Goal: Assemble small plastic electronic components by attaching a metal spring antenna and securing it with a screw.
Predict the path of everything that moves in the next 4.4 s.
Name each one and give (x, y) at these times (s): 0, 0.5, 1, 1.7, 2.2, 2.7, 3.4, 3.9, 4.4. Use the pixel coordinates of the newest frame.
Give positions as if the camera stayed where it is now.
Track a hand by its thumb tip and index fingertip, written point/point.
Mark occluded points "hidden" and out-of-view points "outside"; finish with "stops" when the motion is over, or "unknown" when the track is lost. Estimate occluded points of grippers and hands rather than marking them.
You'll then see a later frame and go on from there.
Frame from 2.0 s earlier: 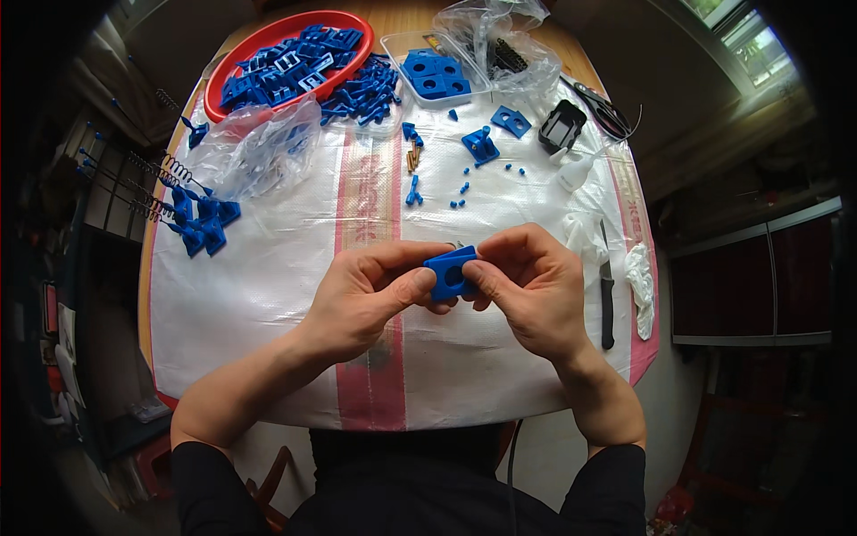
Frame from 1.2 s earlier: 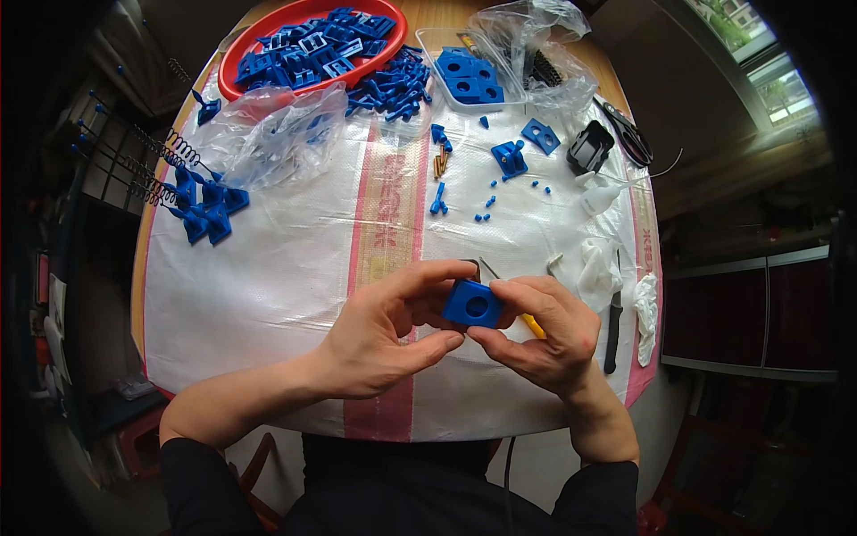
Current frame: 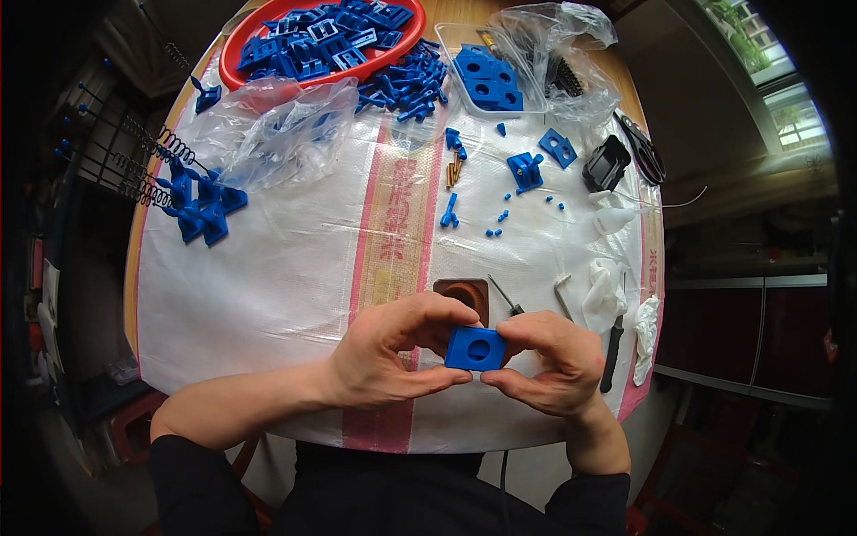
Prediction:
right hand: (482, 373)/(499, 327) (482, 376)/(498, 329) (484, 373)/(497, 332) (483, 378)/(498, 330) (483, 378)/(497, 334) (475, 375)/(493, 327) (505, 340)/(494, 319) stops

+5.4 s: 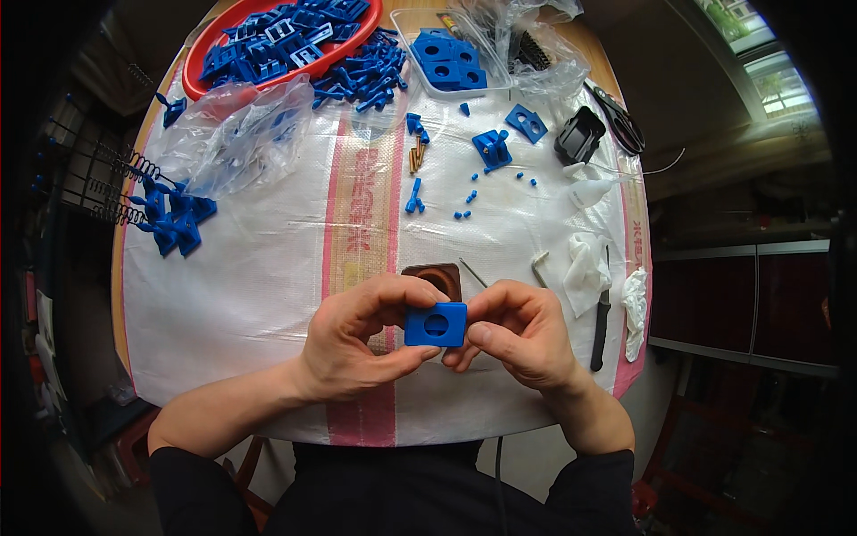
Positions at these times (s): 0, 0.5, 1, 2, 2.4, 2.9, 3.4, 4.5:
left hand: (425, 356)/(433, 301) (423, 359)/(434, 306) (426, 358)/(437, 306) (425, 357)/(435, 303) (435, 365)/(430, 279) (429, 354)/(443, 294) (429, 352)/(442, 298) (424, 357)/(437, 310)
right hand: (475, 328)/(457, 313) (470, 329)/(460, 324) (471, 327)/(458, 321) (465, 329)/(462, 329) (470, 327)/(466, 327) (471, 321)/(469, 323) (468, 323)/(466, 324) (466, 336)/(465, 330)

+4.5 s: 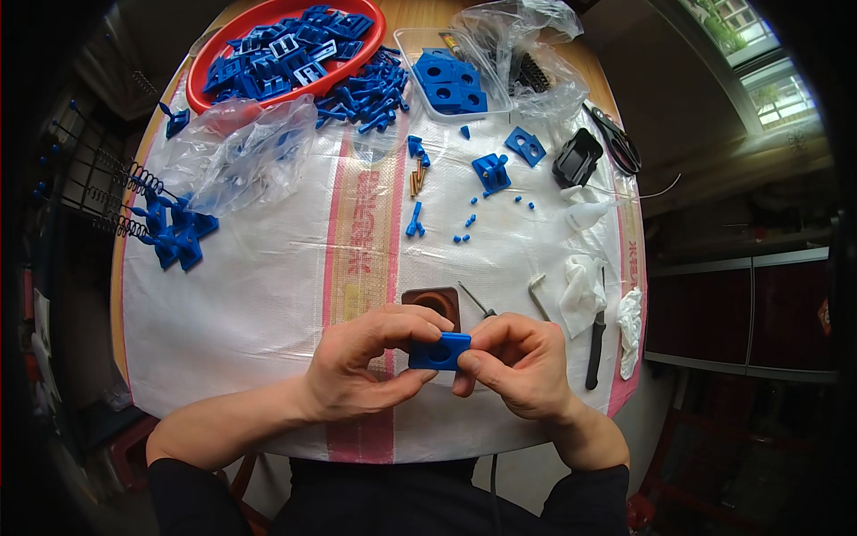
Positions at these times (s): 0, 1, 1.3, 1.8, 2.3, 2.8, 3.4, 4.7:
blue plastic base with round hole: (439, 351) (443, 350) (449, 342) (449, 336) (440, 339) (434, 346) (437, 347) (447, 350)
left hand: (422, 378)/(436, 333) (428, 377)/(440, 321) (434, 382)/(433, 298) (433, 372)/(437, 296) (432, 370)/(441, 313) (425, 374)/(436, 323) (423, 374)/(435, 324) (432, 382)/(428, 309)
right hand: (464, 358)/(463, 352) (468, 353)/(465, 348) (472, 345)/(468, 343) (471, 337)/(469, 337) (464, 341)/(462, 342) (461, 350)/(456, 349) (474, 337)/(457, 324) (468, 350)/(474, 346)

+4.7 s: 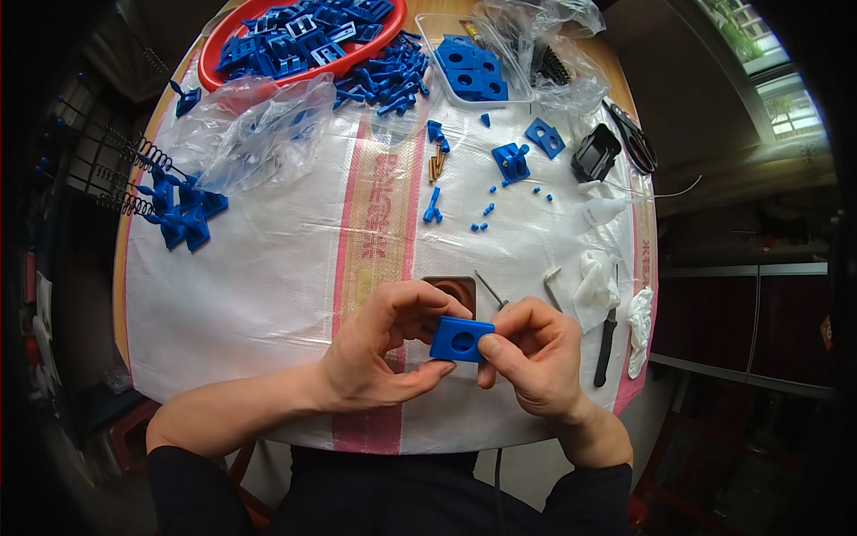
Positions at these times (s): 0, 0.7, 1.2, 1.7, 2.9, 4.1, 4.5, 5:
left hand: (445, 372)/(447, 297) (440, 366)/(459, 308) (445, 370)/(458, 305) (439, 362)/(462, 305) (447, 369)/(463, 302) (435, 366)/(452, 310) stops
right hand: (483, 341)/(490, 337) (483, 336)/(486, 334) (485, 337)/(489, 334) (486, 336)/(492, 332) (487, 335)/(491, 332) (473, 366)/(498, 302) (469, 365)/(487, 315) (475, 361)/(487, 317)

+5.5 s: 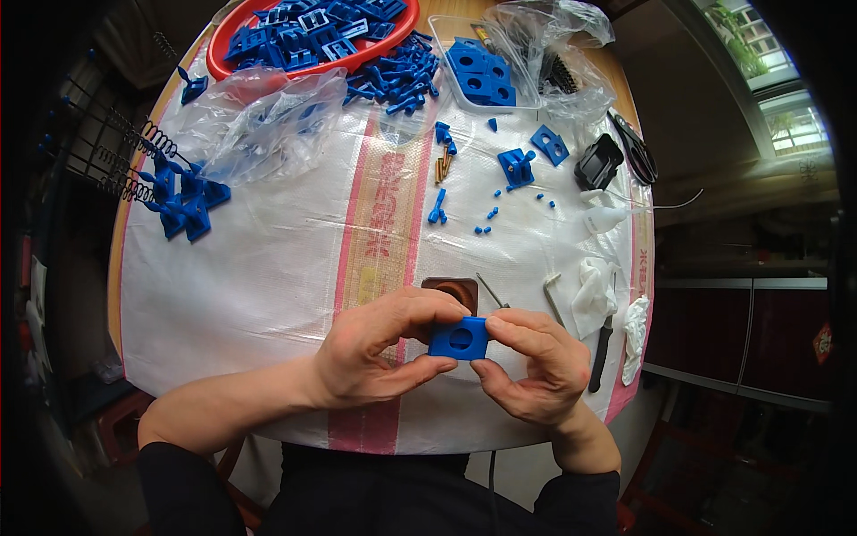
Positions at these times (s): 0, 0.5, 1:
right hand: (477, 358)/(489, 319) (474, 360)/(491, 318) (495, 352)/(491, 327)

